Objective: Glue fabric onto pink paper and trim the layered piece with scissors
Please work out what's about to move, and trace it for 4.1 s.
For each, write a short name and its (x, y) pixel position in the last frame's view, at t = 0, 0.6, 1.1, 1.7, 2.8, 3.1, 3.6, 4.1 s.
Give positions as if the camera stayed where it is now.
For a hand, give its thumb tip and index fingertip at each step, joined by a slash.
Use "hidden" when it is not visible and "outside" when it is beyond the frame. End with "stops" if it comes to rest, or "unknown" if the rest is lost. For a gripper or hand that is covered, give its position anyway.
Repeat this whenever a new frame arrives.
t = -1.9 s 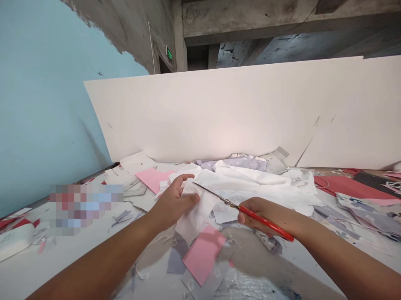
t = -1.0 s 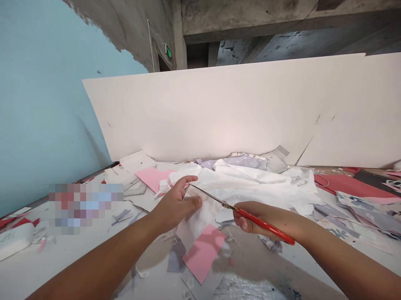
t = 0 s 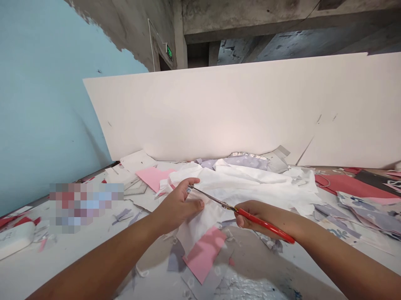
red and yellow scissors: (241, 212) (240, 212) (239, 202) (244, 197) (244, 203) (243, 203) (243, 198) (236, 197)
small white fabric piece: (198, 222) (198, 220) (196, 216) (213, 238) (218, 220) (222, 228) (210, 240) (202, 232)
left hand: (204, 200)/(200, 182) (203, 199)/(198, 181) (198, 194)/(193, 181) (214, 212)/(214, 210) (218, 226)/(221, 215) (216, 222)/(216, 210) (215, 216)/(214, 219) (207, 213)/(206, 206)
right hand: (235, 224)/(249, 227) (238, 220)/(248, 229) (234, 209)/(243, 217) (226, 209)/(240, 208) (225, 208)/(235, 211) (227, 214)/(235, 212) (233, 196)/(228, 208) (234, 205)/(239, 209)

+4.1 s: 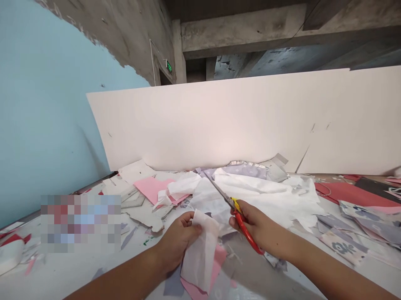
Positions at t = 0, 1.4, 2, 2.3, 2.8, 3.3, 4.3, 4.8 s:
red and yellow scissors: (235, 210) (238, 232) (238, 232) (239, 233) (240, 233) (241, 230) (237, 232) (236, 232)
small white fabric piece: (200, 248) (197, 254) (196, 256) (196, 257) (196, 258) (197, 254) stops
left hand: (206, 227)/(204, 219) (208, 234)/(207, 222) (208, 235)/(203, 223) (207, 236)/(203, 224) (206, 237)/(202, 222) (201, 223)/(202, 222) stops
right hand: (232, 219)/(238, 223) (240, 253)/(244, 243) (237, 246)/(245, 248) (237, 247)/(246, 249) (238, 246)/(247, 249) (238, 241)/(248, 244) (236, 247)/(244, 246) (236, 244)/(246, 248)

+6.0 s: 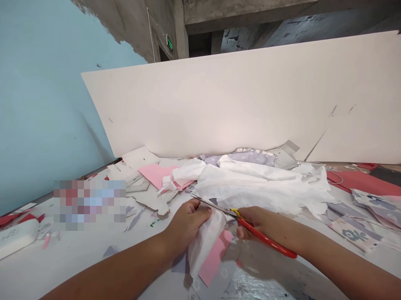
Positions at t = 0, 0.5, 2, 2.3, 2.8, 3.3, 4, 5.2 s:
red and yellow scissors: (241, 219) (238, 216) (247, 197) (248, 217) (257, 223) stops
small white fabric piece: (206, 239) (207, 236) (209, 211) (214, 215) (220, 214) (219, 210) (207, 244) (218, 210)
left hand: (212, 208)/(212, 209) (209, 206)/(211, 210) (211, 214)/(210, 194) (213, 216)/(215, 194) (210, 213)/(209, 207) (210, 208)/(207, 205) (202, 205)/(201, 208) (210, 210)/(203, 197)
right hand: (236, 229)/(248, 234) (233, 225)/(247, 231) (241, 206)/(248, 208) (245, 217)/(251, 216) (231, 207)/(230, 213) (234, 204)/(231, 207) (225, 228)/(228, 229) (232, 205)/(228, 202)

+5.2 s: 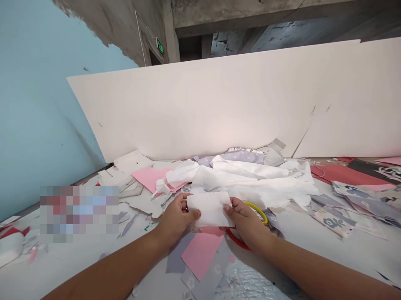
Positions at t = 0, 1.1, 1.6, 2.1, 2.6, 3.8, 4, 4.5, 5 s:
left hand: (202, 209)/(195, 197) (198, 209)/(195, 199) (201, 216)/(197, 201) (202, 210)/(200, 206) (200, 203)/(201, 204) (196, 199)/(194, 204) (196, 200)/(194, 205) (196, 207)/(193, 210) (198, 204)/(194, 207)
right hand: (222, 203)/(219, 201) (223, 210)/(224, 204) (222, 212)/(219, 196) (219, 210)/(220, 211) (220, 208)/(220, 209) (224, 201)/(226, 206) (225, 199)/(226, 205) (222, 204)/(225, 207) (225, 201)/(228, 202)

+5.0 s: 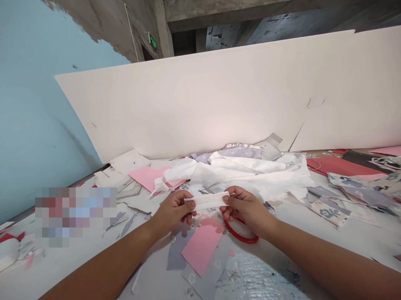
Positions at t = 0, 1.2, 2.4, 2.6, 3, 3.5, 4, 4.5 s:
red and yellow scissors: (237, 213) (237, 213) (237, 213) (237, 213) (237, 213) (237, 213) (232, 208) (230, 209)
small white fabric piece: (207, 201) (210, 203) (210, 227) (206, 232) (201, 234) (195, 244) (191, 234) (189, 233)
left hand: (196, 201)/(193, 204) (189, 208)/(191, 214) (222, 234)/(220, 234) (219, 235)/(213, 237) (221, 225)/(211, 226) (221, 223)/(217, 234) (207, 207)/(205, 218) (205, 205)/(203, 213)
right hand: (224, 197)/(227, 198) (228, 197)/(232, 205) (226, 222)/(220, 219) (232, 214)/(227, 216) (219, 211)/(219, 211) (214, 220)/(222, 226) (232, 221)/(240, 217) (238, 216)/(238, 210)

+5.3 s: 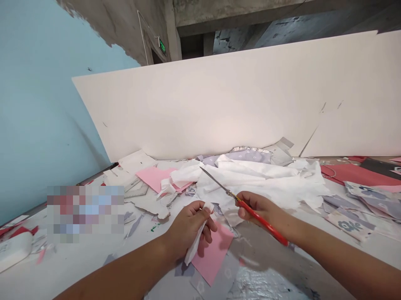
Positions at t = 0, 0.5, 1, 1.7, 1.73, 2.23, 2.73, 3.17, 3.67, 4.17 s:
red and yellow scissors: (243, 205) (236, 217) (236, 216) (235, 219) stops
small white fabric piece: (197, 236) (192, 223) (192, 229) (192, 228) (192, 228) (191, 232) (191, 234) stops
left hand: (210, 205)/(210, 215) (198, 200)/(200, 202) (202, 199)/(201, 210) (200, 201)/(201, 208) (200, 201)/(201, 209) (205, 201)/(202, 211) stops
right hand: (236, 208)/(245, 210) (236, 238)/(238, 218) (232, 234)/(237, 217) (235, 238)/(237, 222) (235, 238)/(237, 222) (234, 238)/(241, 229) (231, 235)/(241, 230) (231, 238)/(242, 232) (230, 235)/(240, 232) (230, 233)/(241, 233)

